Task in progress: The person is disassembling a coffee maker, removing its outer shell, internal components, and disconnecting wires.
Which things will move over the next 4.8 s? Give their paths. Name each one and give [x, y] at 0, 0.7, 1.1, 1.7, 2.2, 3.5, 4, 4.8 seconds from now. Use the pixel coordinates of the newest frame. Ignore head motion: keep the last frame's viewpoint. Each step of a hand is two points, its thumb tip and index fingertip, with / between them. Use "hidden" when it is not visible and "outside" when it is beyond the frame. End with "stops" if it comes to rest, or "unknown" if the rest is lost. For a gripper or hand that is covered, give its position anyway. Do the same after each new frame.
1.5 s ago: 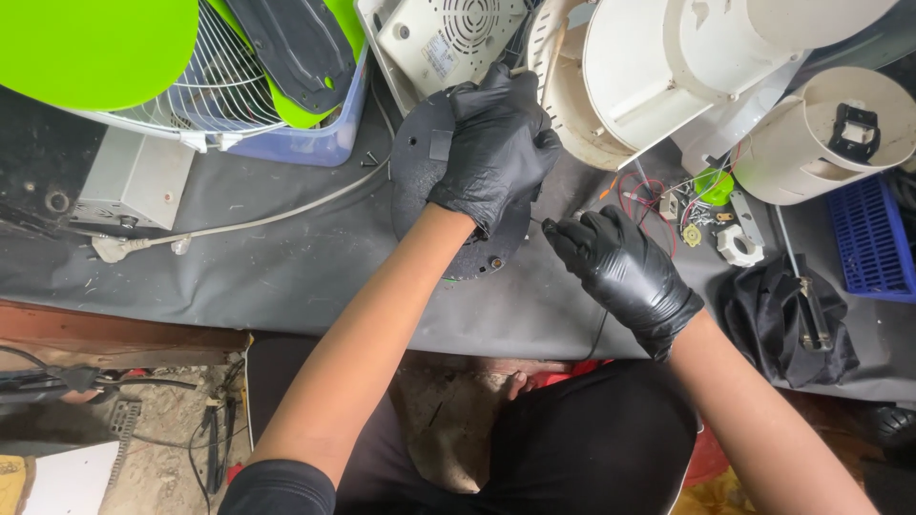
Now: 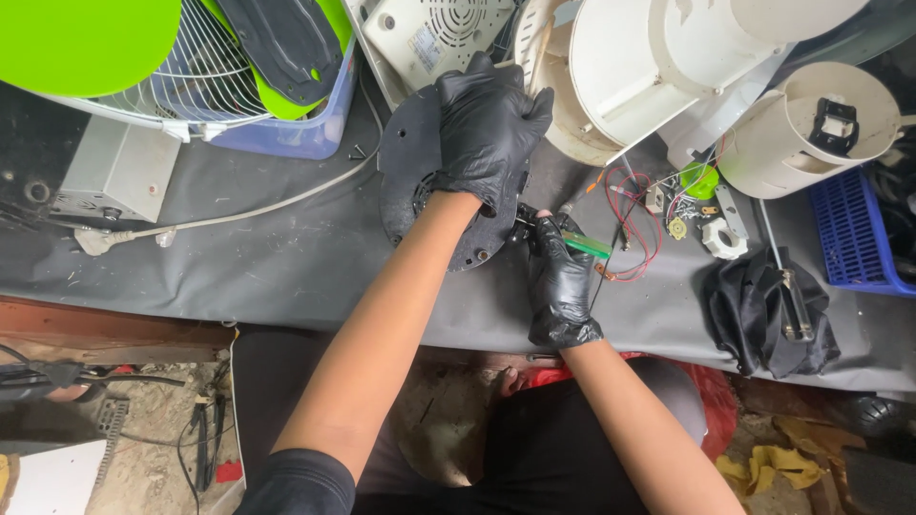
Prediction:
round black and white coffee maker base: [449, 177] [452, 178] [450, 175] [455, 178] [459, 182] [471, 187] stops
green-handled screwdriver: [572, 242] [568, 253] [566, 246] [538, 259] [567, 237] [613, 206] [699, 199] [558, 171]
left hand: [545, 94]/[532, 119] [545, 83]/[526, 104] [544, 81]/[522, 105] [548, 82]/[512, 117] [547, 81]/[519, 113] [563, 84]/[525, 102] [565, 93]/[525, 111] [564, 85]/[516, 119]
right hand: [546, 221]/[541, 220] [532, 232]/[529, 224] [529, 229]/[524, 223] [505, 225]/[509, 226] [529, 212]/[526, 219] [591, 195]/[587, 199] [673, 173]/[663, 186] [542, 201]/[537, 206]

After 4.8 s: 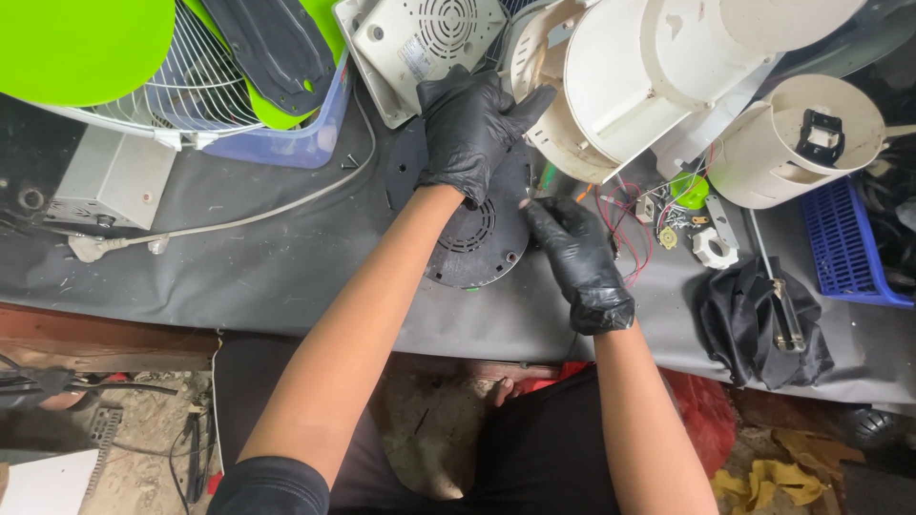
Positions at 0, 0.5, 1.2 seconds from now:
round black and white coffee maker base: [459, 200] [439, 181] [453, 166]
green-handled screwdriver: [545, 179] [526, 165] hidden
left hand: [550, 95]/[504, 128] [463, 119]/[463, 102] [463, 187]/[434, 157]
right hand: [530, 209]/[526, 213] [503, 186]/[492, 180] [534, 127]/[536, 124]

